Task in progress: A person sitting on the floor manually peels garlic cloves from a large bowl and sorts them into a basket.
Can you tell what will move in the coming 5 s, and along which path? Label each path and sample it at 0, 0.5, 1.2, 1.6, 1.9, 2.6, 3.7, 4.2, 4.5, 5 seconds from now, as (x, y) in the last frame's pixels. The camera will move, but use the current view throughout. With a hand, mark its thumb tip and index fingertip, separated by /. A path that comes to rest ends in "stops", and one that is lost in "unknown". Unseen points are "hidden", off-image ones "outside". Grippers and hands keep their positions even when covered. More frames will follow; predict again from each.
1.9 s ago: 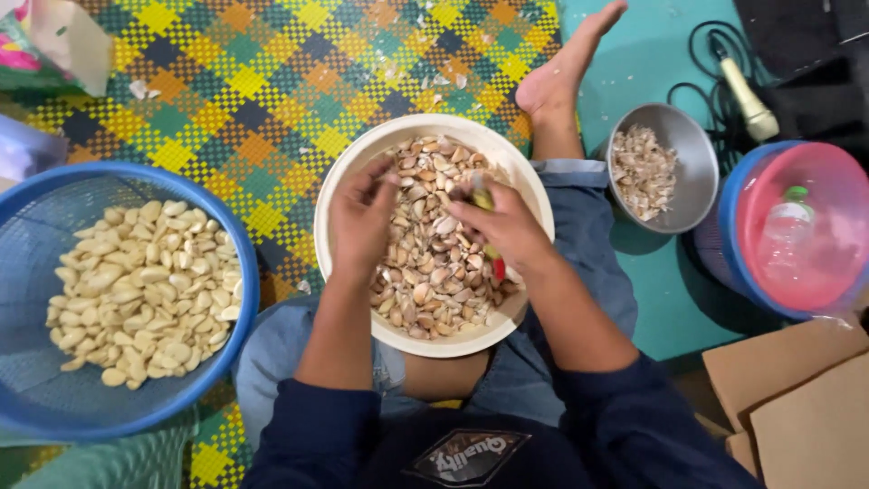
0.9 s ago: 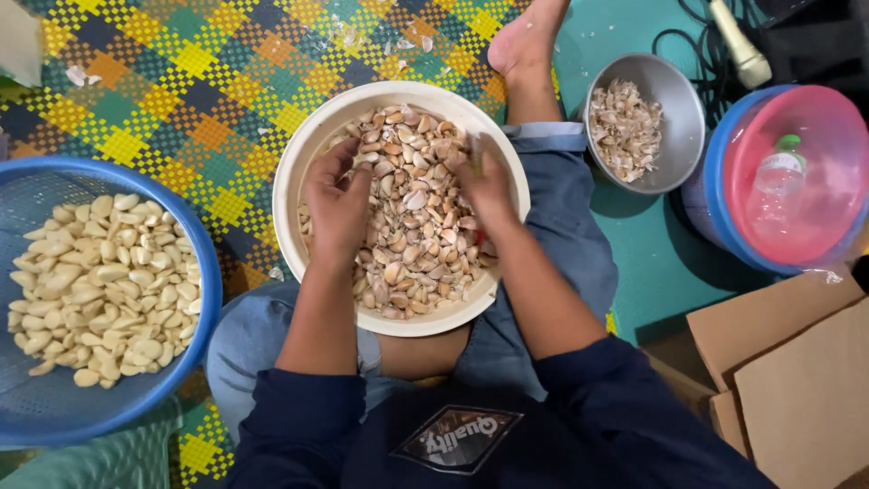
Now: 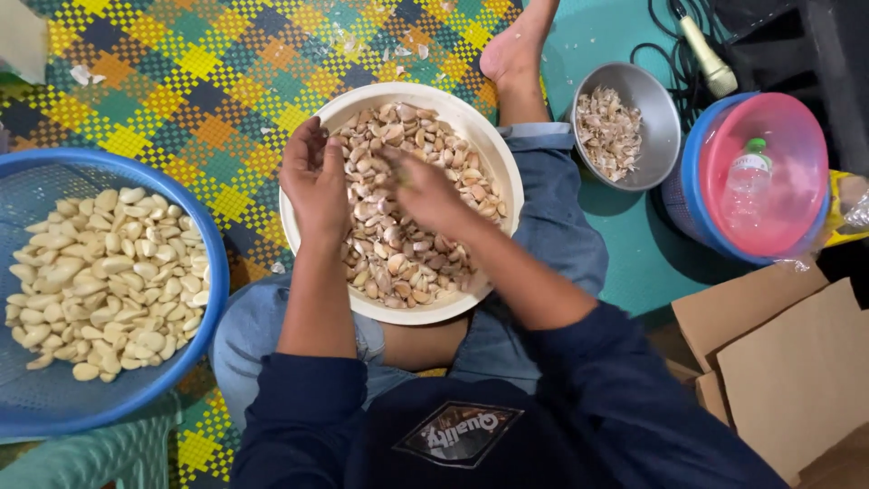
small yellow and red knife: (395, 171) (475, 185) (463, 171) (474, 173) (480, 165) (429, 222) (467, 166) (451, 177) stops
left hand: (337, 141)/(317, 117) (320, 135)/(321, 121) (400, 153)/(401, 166) (438, 210)/(427, 233) (409, 191)/(407, 192) (375, 151)/(377, 145) (413, 169)/(406, 158) stops
right hand: (395, 194)/(377, 155) (436, 167)/(440, 160) (441, 167)/(440, 160) (450, 171)/(446, 166) (456, 163)/(454, 159) (439, 237)/(428, 217) (435, 170)/(439, 141) (431, 178)/(423, 156) stops

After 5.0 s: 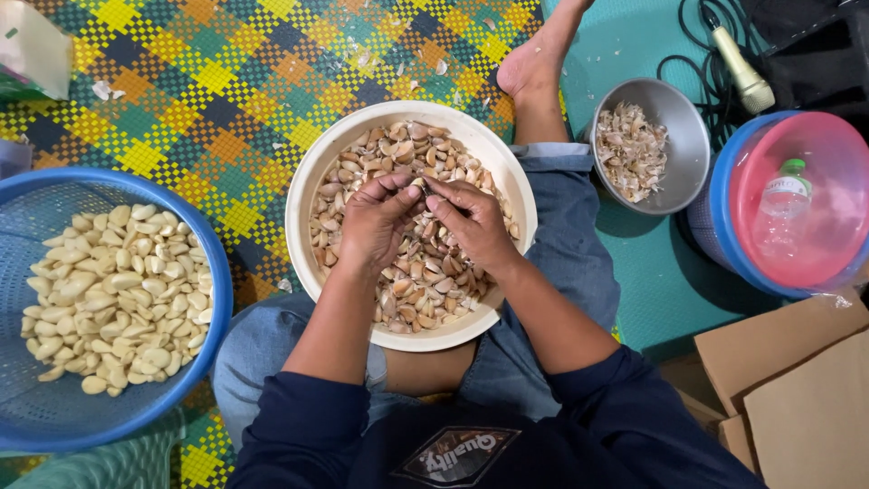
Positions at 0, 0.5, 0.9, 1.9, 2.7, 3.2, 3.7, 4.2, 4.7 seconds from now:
small yellow and red knife: (449, 200) (454, 203) (454, 203) (460, 201) (462, 198) (468, 218) (463, 220) (458, 204) (458, 199)
left hand: (415, 191)/(407, 181) (419, 195)/(412, 184) (421, 195)/(412, 186) (431, 200)/(419, 188) (431, 202)/(422, 189) (430, 199)/(419, 188) (420, 193)/(415, 182) stops
right hand: (428, 202)/(425, 179) (435, 204)/(433, 181) (433, 207)/(431, 186) (442, 198)/(438, 185) (444, 197)/(440, 184) (453, 187)/(449, 182) (444, 197)/(441, 180) stops

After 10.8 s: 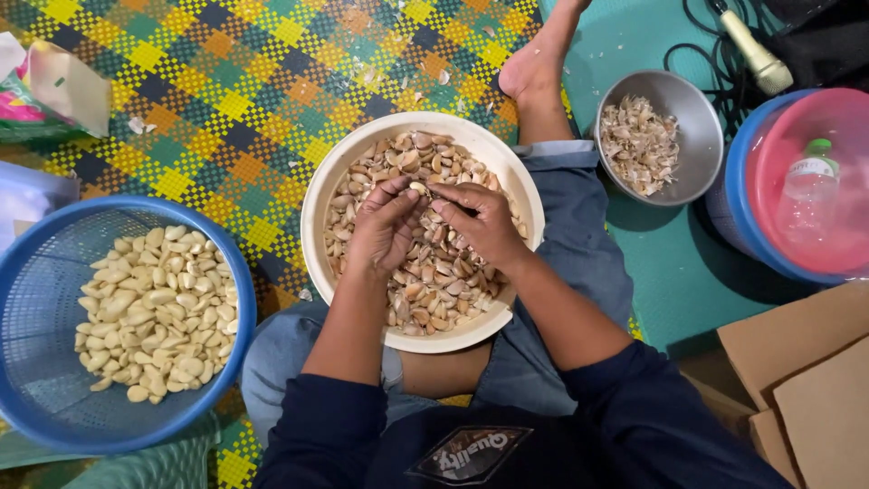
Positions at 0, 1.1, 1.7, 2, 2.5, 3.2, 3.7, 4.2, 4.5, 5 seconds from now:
small yellow and red knife: (452, 202) (484, 189) (488, 171) (537, 144) (643, 117) (499, 154) (440, 233) (399, 231) (416, 199) (432, 201)
garlic clove: (418, 187) (335, 211) hidden hidden hidden hidden hidden hidden hidden hidden
bits of garlic skin: hidden (465, 177) (473, 159) (525, 123) (642, 99) hidden hidden hidden hidden hidden
left hand: (414, 198)/(406, 182) (347, 225)/(350, 199) (157, 298)/(117, 295) (290, 234)/(266, 217) (289, 191)/(272, 173) (314, 194)/(299, 174) (327, 189)/(311, 171) (343, 197)/(327, 177) (362, 207)/(347, 186) (387, 210)/(379, 201)
right hand: (434, 206)/(431, 187) (465, 183)/(460, 167) (469, 164)/(466, 150) (532, 125)/(523, 115) (637, 112)/(645, 90) (485, 149)/(484, 145) (388, 251)/(393, 242) (397, 244)/(393, 232) (395, 211)/(396, 200) (408, 208)/(404, 196)

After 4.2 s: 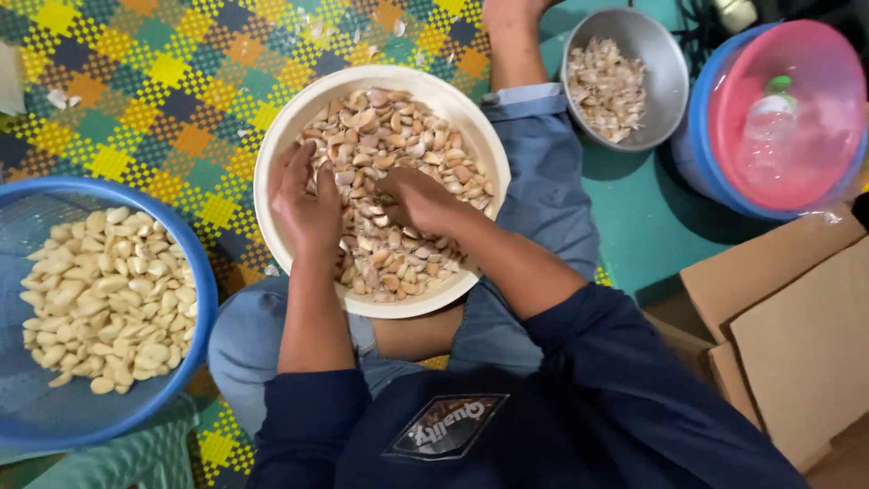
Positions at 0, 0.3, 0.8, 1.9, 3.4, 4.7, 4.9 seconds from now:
small yellow and red knife: (390, 198) (405, 164) (422, 165) (421, 202) (401, 189) (406, 186) (406, 185)
left hand: (328, 166)/(309, 146) (350, 176)/(332, 154) (376, 178)/(367, 168) (363, 179)/(356, 164) stops
right hand: (388, 212)/(383, 200) (384, 178)/(384, 166) (398, 174)/(393, 162) (407, 165)/(378, 160) (392, 189)/(377, 172) (393, 188)/(385, 169) (394, 191)/(386, 168)

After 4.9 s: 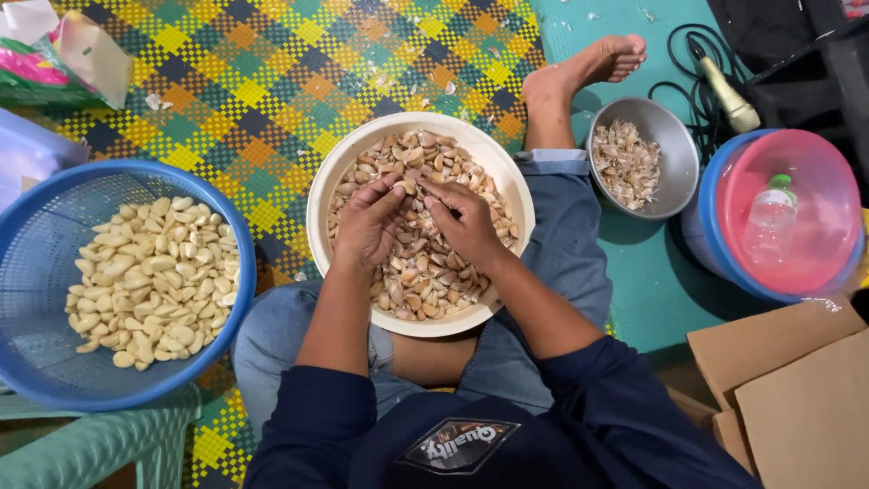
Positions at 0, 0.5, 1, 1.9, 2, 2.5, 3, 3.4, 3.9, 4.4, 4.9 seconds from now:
small yellow and red knife: (437, 198) (432, 203) (433, 204) (471, 200) (472, 199) (462, 192) (449, 202) stops
garlic clove: (406, 186) (406, 188) (409, 190) (420, 203) (420, 202) (423, 191) (419, 195) (420, 193) (419, 193) (415, 186) (413, 189)
left hand: (398, 193)/(395, 181) (399, 192)/(394, 182) (401, 193)/(396, 183) (418, 204)/(410, 186) (419, 203)/(410, 190) (413, 198)/(410, 187) (418, 200)/(409, 186) (416, 197)/(407, 190) (419, 199)/(415, 193) (408, 191)/(404, 179) (417, 198)/(402, 182)
right hand: (425, 202)/(422, 182) (425, 207)/(417, 186) (420, 204)/(414, 188) (438, 188)/(433, 177) (441, 185)/(436, 173) (446, 191)/(439, 169) (434, 204)/(428, 190) stops

